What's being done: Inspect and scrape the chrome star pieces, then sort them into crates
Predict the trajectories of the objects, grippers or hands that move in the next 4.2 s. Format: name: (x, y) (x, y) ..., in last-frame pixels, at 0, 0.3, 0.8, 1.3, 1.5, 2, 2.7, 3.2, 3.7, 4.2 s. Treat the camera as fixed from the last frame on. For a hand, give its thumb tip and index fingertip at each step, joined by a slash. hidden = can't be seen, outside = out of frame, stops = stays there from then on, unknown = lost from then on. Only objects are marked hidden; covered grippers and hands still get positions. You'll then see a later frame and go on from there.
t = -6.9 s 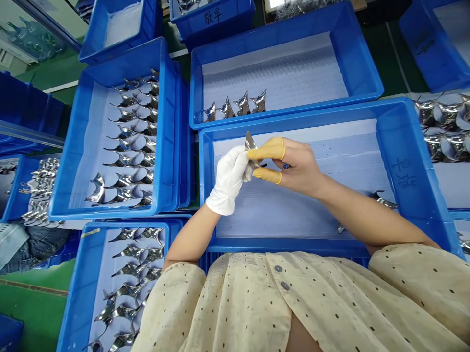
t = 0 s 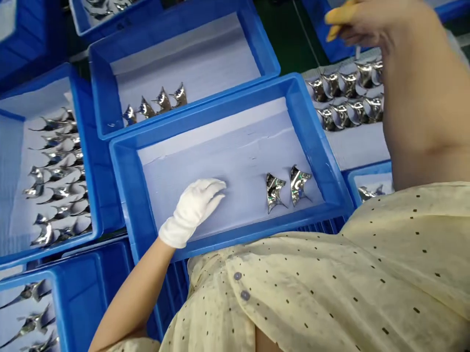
chrome star piece: (275, 192) (274, 195) (169, 181) (98, 163) (117, 169) (130, 174) (137, 175) (117, 178) (126, 164) (140, 161)
thin blue-ended scraper tool: hidden (261, 168) (208, 168) (167, 157) (166, 164) (156, 156) (165, 154) (154, 157) (172, 142) (170, 133)
left hand: (219, 195)/(222, 188) (225, 204)/(229, 198) (169, 197)/(173, 175) (100, 163)/(119, 160) (135, 179)/(146, 156) (168, 181)/(161, 177) (176, 183)/(169, 175) (119, 169)/(151, 189) (109, 184)/(162, 176) (173, 173)/(175, 160)

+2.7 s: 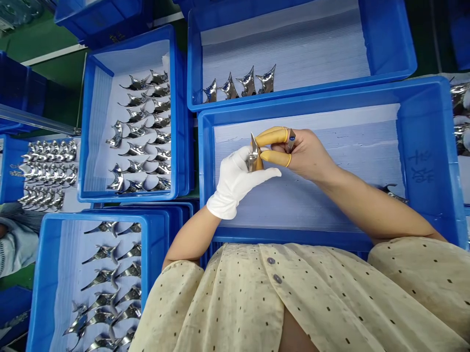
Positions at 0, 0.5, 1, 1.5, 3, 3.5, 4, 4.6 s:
chrome star piece: (254, 154) (260, 154) (268, 142) (268, 142) (61, 137) (215, 138) (219, 140) (223, 141)
chrome star piece: (391, 193) (391, 193) (391, 193) (391, 193) (391, 193) (391, 193) (391, 193) (363, 139)
thin blue-ended scraper tool: (290, 141) (303, 142) (302, 130) (323, 120) hidden (295, 146) (395, 166) (466, 160)
left hand: (283, 172)/(262, 161) (255, 146)/(249, 171) (251, 159)/(266, 161) (274, 161)/(268, 147) (45, 126)/(54, 128) (206, 149)/(200, 149) unknown
right hand: (258, 156)/(253, 150) (261, 167)/(268, 144) (280, 111)/(275, 119) (273, 119)/(279, 121) (246, 165)/(249, 153) (278, 153)/(278, 150) (374, 171)/(376, 166) (372, 165)/(374, 157)

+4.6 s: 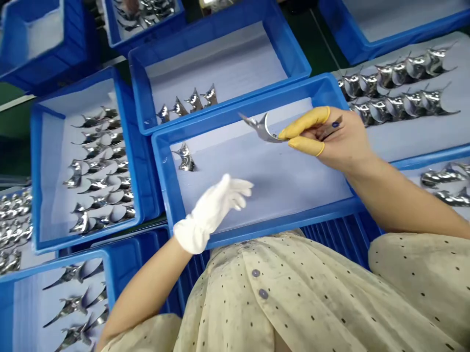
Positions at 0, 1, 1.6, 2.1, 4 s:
chrome star piece: (263, 128) (184, 161) (190, 165) (175, 155) (193, 145)
thin blue-ended scraper tool: (330, 128) (211, 154) (214, 142) (214, 136) (217, 153)
left hand: (229, 171)/(241, 182) (208, 166)/(203, 150) (217, 163)/(209, 158) (189, 156)/(200, 178) (199, 153)/(205, 167)
right hand: (283, 146)/(284, 140) (188, 163)/(197, 159) (191, 158)/(186, 156) (185, 163)/(197, 148) (208, 161)/(205, 158)

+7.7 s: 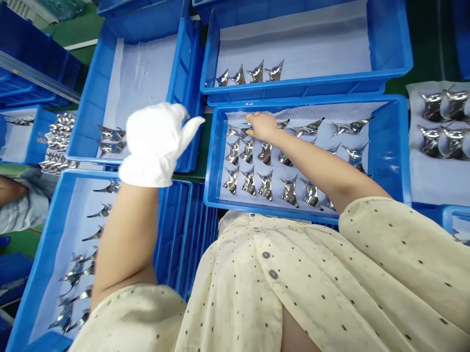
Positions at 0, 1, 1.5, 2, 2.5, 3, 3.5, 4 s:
chrome star piece: (239, 131) (246, 134) (246, 135) (243, 136) (243, 139) (247, 141) (248, 143) (253, 128)
thin blue-ended scraper tool: hidden (270, 133) (268, 136) (271, 144) (271, 147) (274, 148) (273, 150) (291, 121)
right hand: (250, 133)/(247, 124) (251, 126)/(249, 137) (249, 130)/(247, 137) (245, 142)/(248, 144) (241, 152)/(247, 135) (244, 156)/(253, 130) (244, 157)/(250, 130) (263, 116)/(263, 120)

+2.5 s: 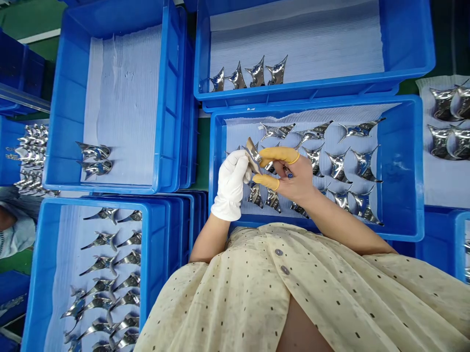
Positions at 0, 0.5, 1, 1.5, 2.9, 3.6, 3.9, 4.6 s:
chrome star piece: (253, 159) (257, 162) (260, 166) (264, 147) (200, 157) (137, 173) stops
chrome star piece: (234, 158) (234, 158) (234, 158) (234, 158) (234, 158) (234, 158) (234, 162) (258, 150)
thin blue-ended scraper tool: (288, 172) (291, 173) (291, 177) (310, 141) (262, 163) (266, 158) (275, 158) (302, 157)
left hand: (247, 155)/(250, 160) (247, 156)/(251, 160) (244, 163)/(253, 152) (226, 157)/(244, 142) (176, 143)/(181, 144) (123, 163)/(121, 166) (134, 126)/(127, 128) (266, 153)/(251, 158)
right hand: (251, 176)/(258, 158) (254, 179)/(266, 154) (255, 181)/(265, 156) (279, 138)/(273, 135) (237, 170)/(246, 175) (253, 163)/(251, 163) (237, 154)/(234, 153) (273, 156)/(269, 143)

